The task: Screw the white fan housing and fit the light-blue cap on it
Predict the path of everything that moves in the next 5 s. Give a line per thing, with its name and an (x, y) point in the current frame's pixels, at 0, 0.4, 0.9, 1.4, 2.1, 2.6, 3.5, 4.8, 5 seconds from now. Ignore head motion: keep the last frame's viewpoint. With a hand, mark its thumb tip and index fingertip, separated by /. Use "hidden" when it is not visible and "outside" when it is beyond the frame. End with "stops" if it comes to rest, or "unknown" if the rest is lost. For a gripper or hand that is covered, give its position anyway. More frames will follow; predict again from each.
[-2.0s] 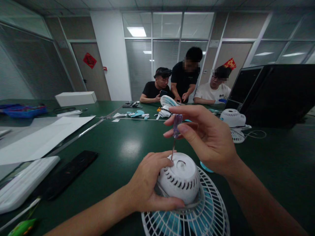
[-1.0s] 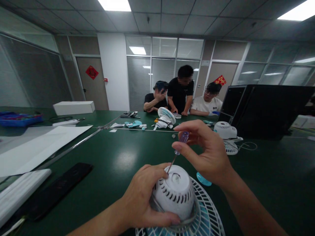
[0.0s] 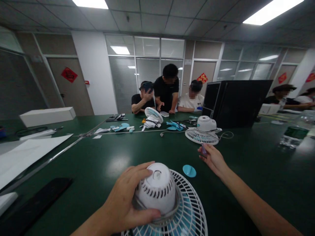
purple-handled screwdriver: (203, 149) (202, 153) (194, 163) (191, 155) (167, 154) (161, 150) (160, 150) stops
white fan with blue blades: (161, 205) (164, 204) (166, 204) (158, 206) (156, 207) (157, 209) (159, 211) (156, 210) (157, 213)
light-blue round cap: (190, 171) (190, 171) (189, 171) (185, 160) (158, 171) (161, 172) (162, 172) (159, 171) (158, 176)
left hand: (157, 215)/(151, 174) (150, 201)/(148, 162) (154, 205)/(150, 165) (167, 177)/(170, 158) (164, 183)/(164, 161) (161, 175)/(171, 162) (160, 178)/(169, 160) (163, 176)/(165, 166) (165, 181)/(164, 174)
right hand: (200, 144)/(203, 146) (201, 148)/(202, 142) (190, 183)/(187, 166) (183, 166)/(185, 158) (169, 170)/(160, 160) (170, 177)/(160, 166) (171, 176)/(160, 167) (170, 176)/(158, 167) (169, 179)/(156, 164)

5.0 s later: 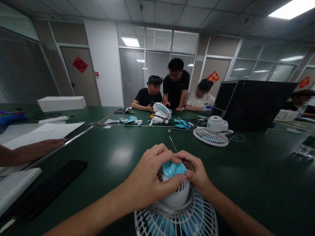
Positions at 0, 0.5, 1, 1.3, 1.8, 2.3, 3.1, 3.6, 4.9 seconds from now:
light-blue round cap: (174, 169) (176, 166) (175, 168) (175, 167) (175, 165) stops
left hand: (183, 175)/(181, 168) (177, 167)/(188, 158) (183, 175)/(186, 162) (177, 169)/(190, 159) (179, 168)/(187, 152) (183, 176)/(186, 157) (180, 169)/(181, 146) (180, 170)/(184, 149) (181, 173)/(185, 156)
right hand: (187, 173)/(170, 158) (188, 170)/(173, 160) (188, 172)/(173, 162) (186, 171)/(173, 163) (185, 171)/(172, 161) (185, 171)/(173, 163) (183, 169)/(172, 162) (185, 167)/(171, 161) (185, 169)/(172, 166)

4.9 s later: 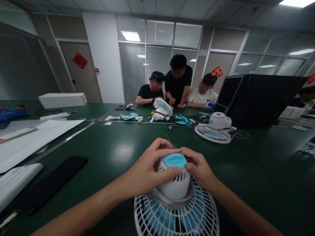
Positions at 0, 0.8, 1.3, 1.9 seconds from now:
purple-handled screwdriver: (171, 142) (170, 140) (177, 137) (194, 152)
left hand: (182, 170)/(186, 153) (175, 164)/(185, 142) (179, 167)/(182, 141) (182, 176)/(184, 145)
right hand: (187, 166)/(173, 163) (187, 166)/(171, 158) (182, 151)/(175, 148) (186, 154)/(187, 149)

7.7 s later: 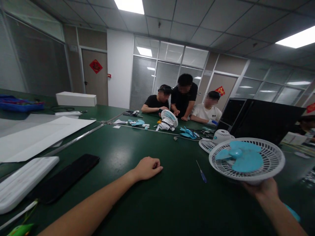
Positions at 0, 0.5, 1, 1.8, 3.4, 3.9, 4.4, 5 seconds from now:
purple-handled screwdriver: (202, 174) (202, 174) (202, 174) (202, 174) (202, 174) (209, 177) (208, 176) hidden
white fan with blue blades: hidden hidden (183, 182) (173, 187) (172, 184) (173, 186) (173, 186) (178, 185)

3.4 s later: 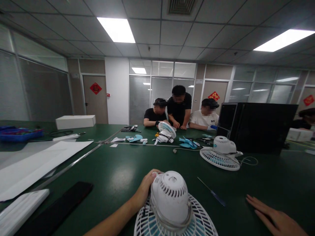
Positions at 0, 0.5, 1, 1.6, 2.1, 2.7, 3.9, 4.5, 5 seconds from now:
purple-handled screwdriver: (214, 193) (213, 193) (213, 193) hidden hidden hidden hidden (204, 174) (206, 166)
white fan with blue blades: (172, 208) (172, 211) (173, 210) (173, 211) (176, 210) (177, 215) (176, 215) (176, 218) (176, 218)
left hand: (156, 172)/(162, 177) (156, 172)/(162, 177) (156, 171)/(163, 176) (168, 188)/(169, 166) (177, 203)/(173, 171) (178, 203)/(168, 167) stops
right hand: (252, 212)/(244, 200) (233, 225)/(220, 209) (227, 218)/(224, 215) (177, 162)/(177, 165) (173, 169)/(172, 168) (167, 173)/(172, 178) (194, 189)/(199, 189) (197, 161)/(200, 161) (201, 158)/(199, 156)

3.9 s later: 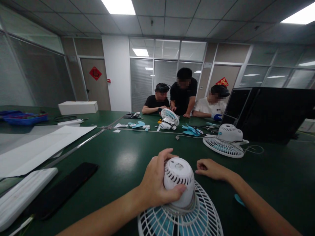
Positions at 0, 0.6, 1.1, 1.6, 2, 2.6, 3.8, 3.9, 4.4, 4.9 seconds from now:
purple-handled screwdriver: hidden (207, 160) (211, 153) (198, 133) (182, 136) (181, 137) (175, 137) (176, 139) (178, 136) (180, 136)
left hand: (183, 188)/(173, 151) (183, 187)/(174, 151) (182, 186)/(173, 151) (183, 187)/(173, 150) (184, 188)/(172, 149) (184, 187)/(172, 161) (184, 185)/(173, 164) (184, 186)/(173, 164) (187, 187)/(178, 159) (178, 161)/(184, 161)
right hand: (196, 173)/(201, 173) (201, 147)/(205, 148) (206, 145)/(204, 142) (192, 135)/(203, 112) (177, 141)/(183, 116) (175, 137)/(182, 120) (176, 132)/(171, 122) (177, 131)/(172, 123) (176, 131)/(177, 123) (177, 132)/(178, 121)

